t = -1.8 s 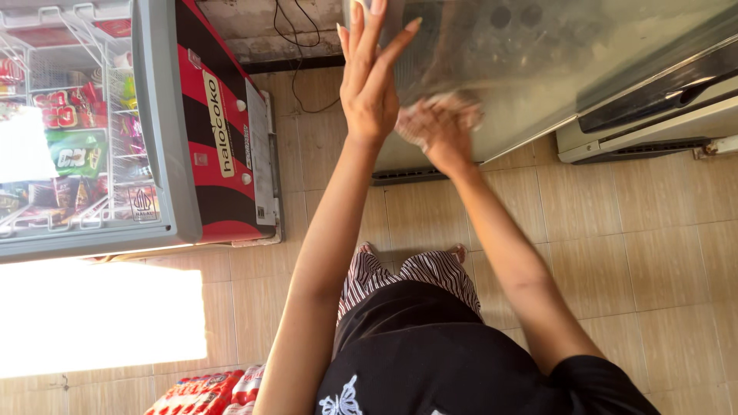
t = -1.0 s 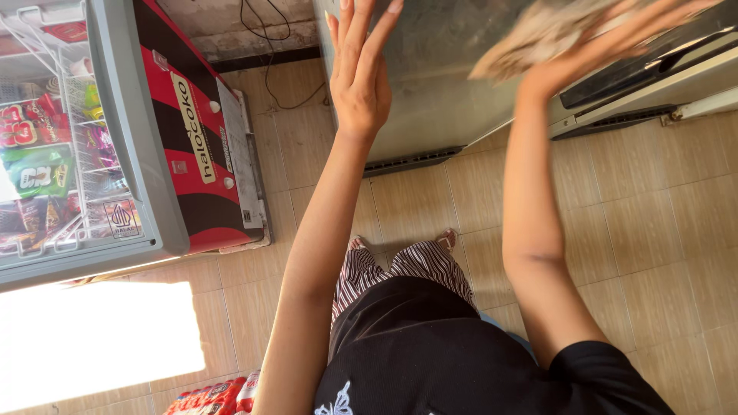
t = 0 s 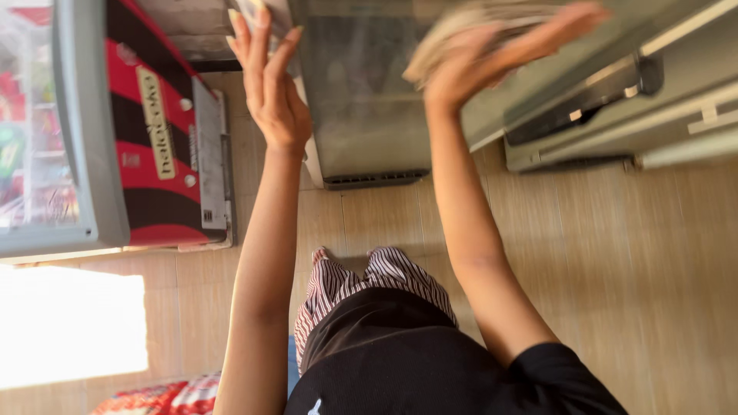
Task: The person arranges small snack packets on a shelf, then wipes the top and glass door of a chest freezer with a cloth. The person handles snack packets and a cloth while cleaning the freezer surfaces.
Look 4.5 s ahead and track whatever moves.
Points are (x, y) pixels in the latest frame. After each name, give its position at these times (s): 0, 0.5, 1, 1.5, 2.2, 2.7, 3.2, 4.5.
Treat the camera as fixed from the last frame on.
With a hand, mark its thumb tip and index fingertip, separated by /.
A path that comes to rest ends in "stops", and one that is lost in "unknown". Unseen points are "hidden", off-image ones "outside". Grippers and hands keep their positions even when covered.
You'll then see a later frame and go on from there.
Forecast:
beige patterned cleaning cloth: (473, 37) (422, 128) (135, 226) outside outside outside outside outside
left hand: (281, 62)/(293, 31) (277, 179)/(243, 153) (119, 323)/(75, 322) outside outside outside outside outside
right hand: (483, 42)/(564, 33) (398, 141)/(372, 135) (147, 239)/(124, 206) outside outside outside outside outside

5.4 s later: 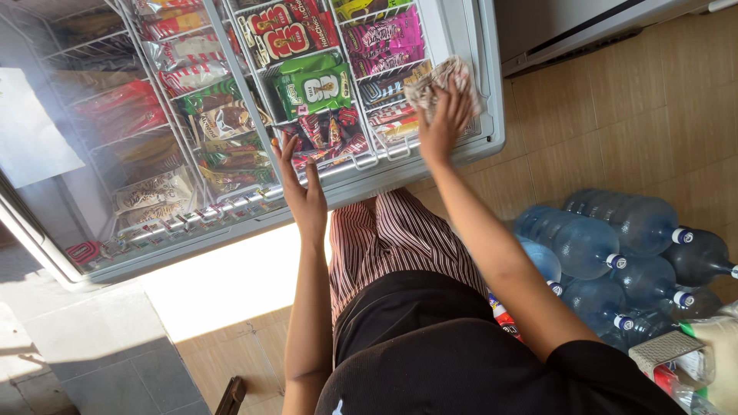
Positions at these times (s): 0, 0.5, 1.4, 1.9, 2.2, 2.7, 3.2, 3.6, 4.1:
beige patterned cleaning cloth: (444, 90) (392, 48) outside outside outside outside outside outside outside
left hand: (311, 160)/(299, 138) (286, 159)/(273, 137) (241, 55)/(222, 20) (237, 50)/(217, 19) (233, 49)/(213, 20) (232, 45)/(213, 20) (231, 48)/(211, 17) stops
right hand: (419, 109)/(433, 87) (374, 81)/(386, 42) outside outside (286, 21)/outside outside outside (251, 33)/outside outside

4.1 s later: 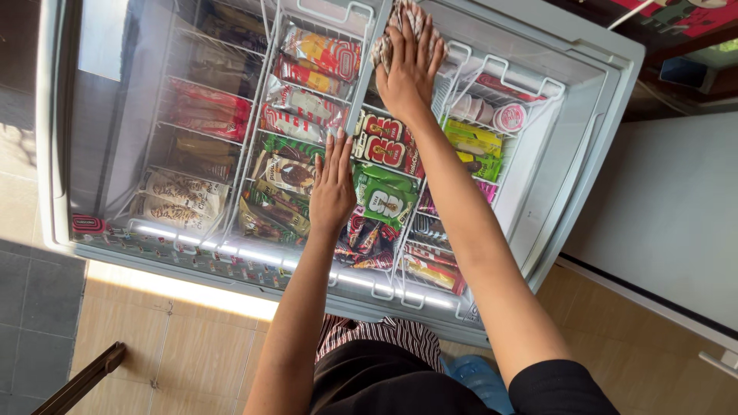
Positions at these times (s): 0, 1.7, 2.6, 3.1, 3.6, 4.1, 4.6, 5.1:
beige patterned cleaning cloth: (408, 39) (497, 147) (410, 60) (388, 226) (486, 91) (518, 203) (391, 179) (417, 214)
right hand: (379, 64)/(391, 25) (463, 162)/(488, 140) (379, 74)/(394, 42) (366, 252)/(370, 219) (461, 90)/(486, 69) (488, 205)/(515, 188) (365, 207)/(373, 176) unknown

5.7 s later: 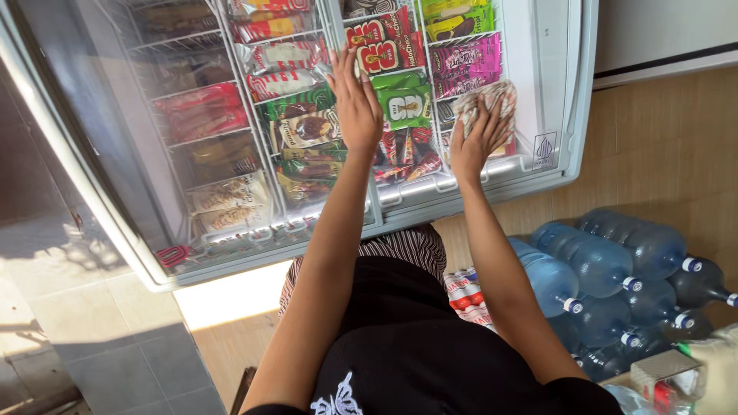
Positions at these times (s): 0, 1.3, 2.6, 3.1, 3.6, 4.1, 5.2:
beige patterned cleaning cloth: (485, 112) (200, 181) (86, 59) outside outside outside outside
left hand: (363, 77)/(353, 50) (67, 167)/(36, 145) (56, 160)/(34, 140) (58, 159)/(37, 140) (63, 159)/(40, 141) (64, 158)/(42, 138) (68, 155)/(43, 137)
right hand: (459, 122)/(482, 100) (206, 212)/(182, 186) (94, 103)/(65, 62) outside outside outside outside

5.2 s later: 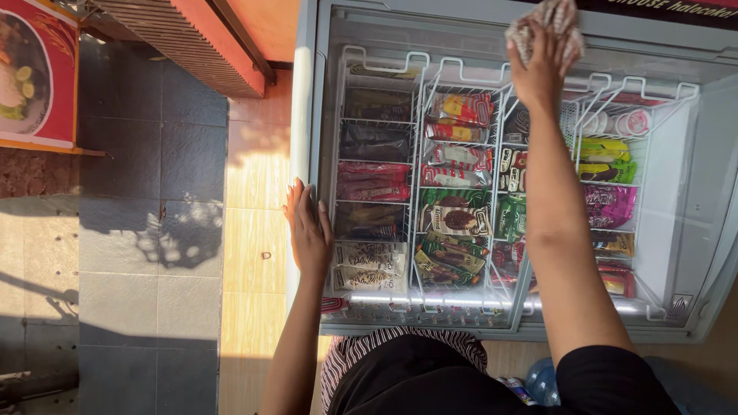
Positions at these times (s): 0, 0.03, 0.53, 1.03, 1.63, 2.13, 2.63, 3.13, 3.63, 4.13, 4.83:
beige patterned cleaning cloth: (545, 35) (561, 39) (290, 60) (294, 168) (298, 278) (447, 324) (385, 307) (618, 335) (631, 342) (612, 341) (679, 349)
left hand: (320, 205)/(307, 186) (320, 205)/(307, 186) (318, 206)/(306, 188) (313, 206)/(300, 187) (197, 331)/(181, 309) (259, 349)/(255, 326) (353, 326)/(353, 300) (464, 321)/(463, 299) (526, 320)/(519, 298) (510, 319)/(502, 296) (531, 330)/(521, 303)
right hand: (502, 44)/(526, 20) (523, 44)/(549, 23) (280, 89)/(276, 72) (294, 83)/(310, 77) (307, 324)/(293, 308) (441, 348)/(426, 337) (364, 334)/(366, 318) (587, 340)/(608, 330) (598, 338)/(616, 334) (584, 338)/(592, 336) (650, 339)/(663, 339)

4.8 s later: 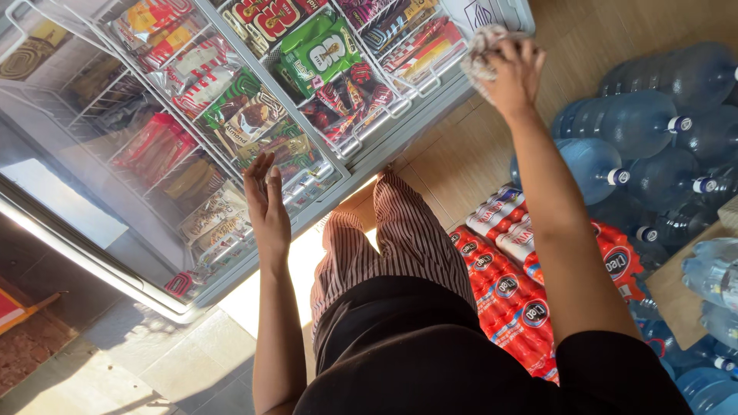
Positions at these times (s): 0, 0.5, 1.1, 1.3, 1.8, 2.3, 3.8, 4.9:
beige patterned cleaning cloth: (496, 58) (375, 149) (382, 136) (401, 114) (457, 75) outside outside outside
left hand: (274, 172)/(264, 153) (276, 172)/(267, 152) (285, 182)/(277, 167) (303, 155)/(294, 138) (283, 75)/(242, 68) (293, 74)/(262, 59) outside outside
right hand: (469, 72)/(478, 60) (358, 165)/(365, 155) (368, 157)/(368, 141) (395, 132)/(388, 119) (452, 97)/(453, 75) (506, 21)/outside outside outside

